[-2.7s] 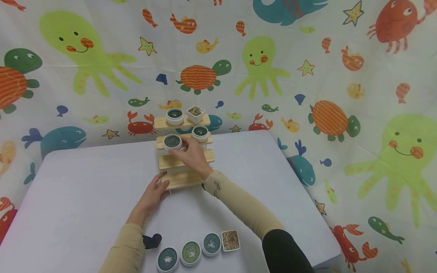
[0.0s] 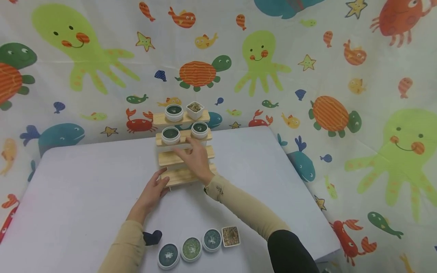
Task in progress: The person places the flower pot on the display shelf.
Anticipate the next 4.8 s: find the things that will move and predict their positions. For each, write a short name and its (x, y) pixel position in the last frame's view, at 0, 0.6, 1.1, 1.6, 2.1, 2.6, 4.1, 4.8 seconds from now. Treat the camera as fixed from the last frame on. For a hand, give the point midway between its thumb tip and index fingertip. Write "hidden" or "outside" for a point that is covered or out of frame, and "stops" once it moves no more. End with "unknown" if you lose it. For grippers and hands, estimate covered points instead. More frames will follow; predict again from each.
right hand: (174, 144) (179, 163) (174, 186) (169, 217) (168, 233) (167, 241) (166, 254) (167, 247)

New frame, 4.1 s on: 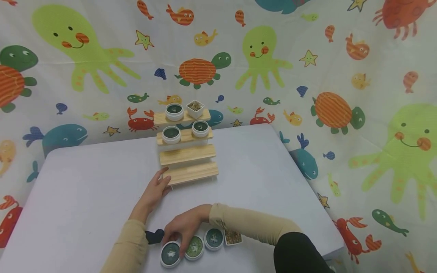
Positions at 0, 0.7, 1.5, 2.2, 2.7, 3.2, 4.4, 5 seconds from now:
round white pot with white-flecked teal filling: (171, 254) (171, 247) (178, 205) (180, 178) (184, 157) (182, 153) stops
right hand: (168, 253) (169, 246) (175, 207) (178, 179) (180, 159) (177, 155) stops

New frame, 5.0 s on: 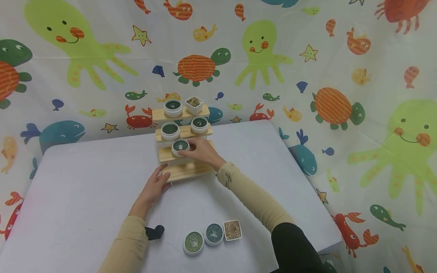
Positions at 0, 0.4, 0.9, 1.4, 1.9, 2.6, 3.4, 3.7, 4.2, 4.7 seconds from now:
right hand: (175, 150) (181, 149) (185, 152) (185, 164) (182, 176) (181, 195) (181, 200) (181, 203) (182, 215) (185, 228)

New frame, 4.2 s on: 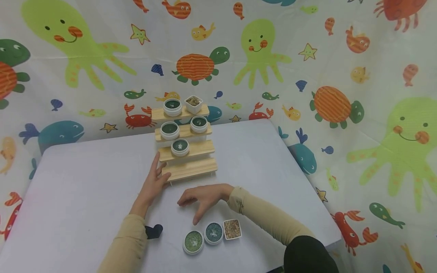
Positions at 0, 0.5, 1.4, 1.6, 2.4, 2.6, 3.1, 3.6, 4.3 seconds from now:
round white pot with light green filling: (193, 242) (193, 242) (193, 241) (193, 241) (191, 239) (191, 231) (190, 198) (194, 172) (201, 147)
right hand: (181, 215) (184, 228) (189, 243) (189, 244) (187, 242) (186, 234) (186, 201) (189, 173) (196, 149)

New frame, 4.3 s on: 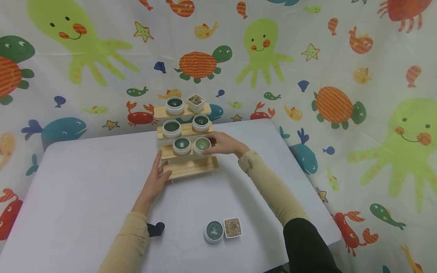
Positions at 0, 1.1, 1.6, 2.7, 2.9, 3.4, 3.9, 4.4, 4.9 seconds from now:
right hand: (197, 147) (198, 146) (198, 145) (210, 163) (205, 175) (200, 201) (202, 219) (206, 223) (207, 224)

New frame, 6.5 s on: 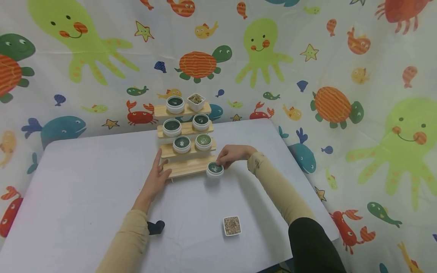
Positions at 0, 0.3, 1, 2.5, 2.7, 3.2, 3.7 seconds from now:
round white pot with white-flecked teal filling: (215, 169) (213, 165) (209, 160) stops
right hand: (213, 166) (213, 162) (210, 159) (213, 159) (218, 170) (223, 202) (228, 219)

